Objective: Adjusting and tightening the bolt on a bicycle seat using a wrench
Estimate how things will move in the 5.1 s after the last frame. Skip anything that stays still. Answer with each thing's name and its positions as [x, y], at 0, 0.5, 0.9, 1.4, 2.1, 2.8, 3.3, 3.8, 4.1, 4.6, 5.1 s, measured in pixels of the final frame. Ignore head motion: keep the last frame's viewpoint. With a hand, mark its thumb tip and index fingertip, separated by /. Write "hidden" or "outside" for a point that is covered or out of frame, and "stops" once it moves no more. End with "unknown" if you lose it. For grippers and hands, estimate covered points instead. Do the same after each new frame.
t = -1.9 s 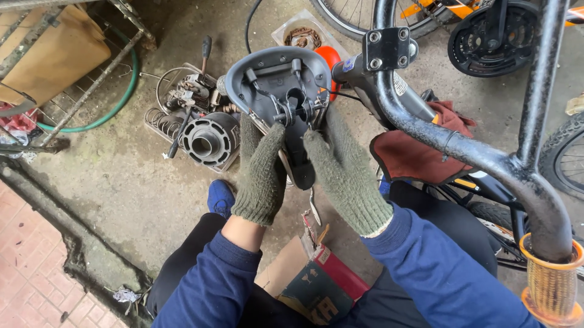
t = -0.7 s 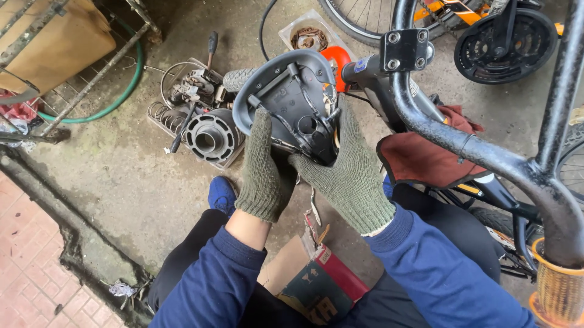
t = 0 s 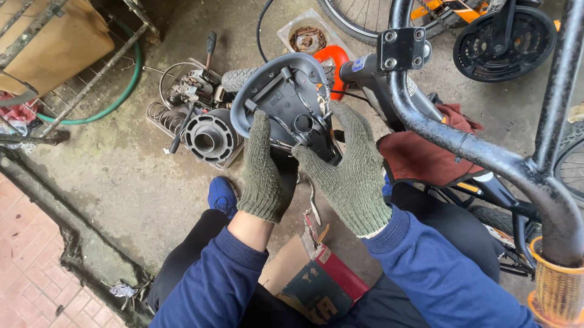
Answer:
gray bicycle saddle with metal clamp: [291, 108] [288, 108] [287, 108] [287, 106] [282, 116] [304, 106] [301, 105] [299, 102] [302, 102] [301, 106] [295, 107]
left hand: [261, 121]/[277, 105] [261, 123]/[276, 106] [264, 123]/[277, 106] [262, 121]/[277, 108] [245, 110]/[261, 98] [313, 152]/[252, 87] [289, 135]/[247, 78] [278, 129]/[246, 75] [283, 126]/[249, 75] [283, 129]/[280, 86] [268, 123]/[289, 105]
right hand: [302, 154]/[334, 106] [292, 161]/[332, 109] [294, 157]/[330, 111] [291, 162]/[325, 110] [293, 176]/[317, 107] [321, 145]/[341, 92] [318, 146]/[338, 93] [318, 147]/[337, 93] [322, 146]/[341, 93] [323, 143]/[334, 101] [329, 140]/[324, 109]

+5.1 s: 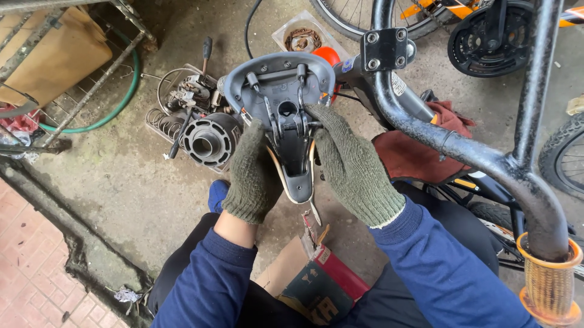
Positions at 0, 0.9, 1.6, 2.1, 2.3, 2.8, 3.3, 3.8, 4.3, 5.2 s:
left hand: [259, 127]/[280, 108] [266, 130]/[287, 111] [275, 142]/[283, 121] [271, 133]/[289, 115] [283, 142]/[277, 98] [285, 142]/[277, 100] [289, 149]/[277, 104] [295, 143]/[281, 103] [287, 139]/[278, 107] [284, 135]/[277, 109]
right hand: [320, 142]/[313, 111] [323, 143]/[317, 111] [323, 142]/[319, 112] [322, 142]/[318, 112] [319, 145]/[316, 107] [319, 146]/[318, 108] [315, 149]/[318, 106] [317, 145]/[321, 103] [311, 143]/[325, 97] [308, 149]/[316, 102]

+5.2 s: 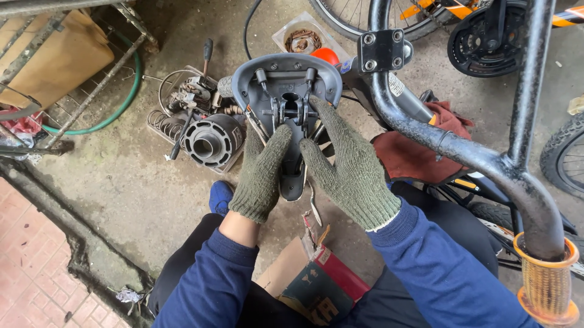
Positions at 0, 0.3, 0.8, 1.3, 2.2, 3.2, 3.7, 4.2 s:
left hand: [284, 135]/[277, 109] [280, 138]/[276, 105] [285, 141]/[277, 104] [285, 140]/[277, 106] [273, 128]/[274, 102] [268, 128]/[276, 105] [266, 128]/[276, 107] [261, 126]/[270, 106]
right hand: [308, 149]/[316, 102] [317, 137]/[319, 102] [327, 128]/[327, 105] [315, 147]/[330, 113] [314, 134]/[322, 115] [323, 133]/[322, 116] [323, 134]/[321, 115] [321, 140]/[320, 110]

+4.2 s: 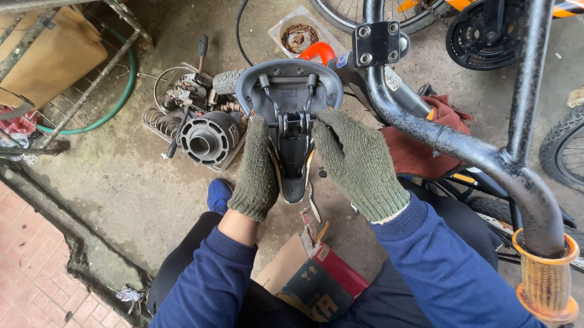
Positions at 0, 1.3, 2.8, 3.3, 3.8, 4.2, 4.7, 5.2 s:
gray bicycle saddle with metal clamp: [290, 115] [289, 115] [289, 120] [288, 119] [298, 126] [303, 133] [307, 133] [314, 138]
left hand: [259, 125]/[268, 104] [256, 120]/[270, 100] [257, 124]/[273, 111] [267, 128]/[271, 102] [289, 141]/[291, 114] [303, 147]/[292, 115] [303, 156]/[296, 115] [313, 165]/[303, 120]
right hand: [320, 138]/[318, 108] [310, 140]/[312, 111] [299, 149]/[308, 129] [297, 148]/[312, 128] [305, 163]/[309, 121] [309, 174]/[305, 129] [311, 172]/[314, 134] [320, 181]/[318, 159]

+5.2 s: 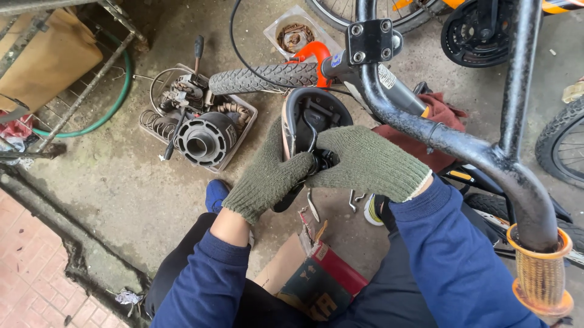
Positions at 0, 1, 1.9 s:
gray bicycle saddle with metal clamp: [310, 138] [297, 133] [292, 137]
left hand: [309, 166]/[299, 121] [296, 133]/[297, 120] [287, 131]/[293, 118]
right hand: [316, 181]/[314, 159] [300, 160]/[300, 134] [300, 136]/[295, 111]

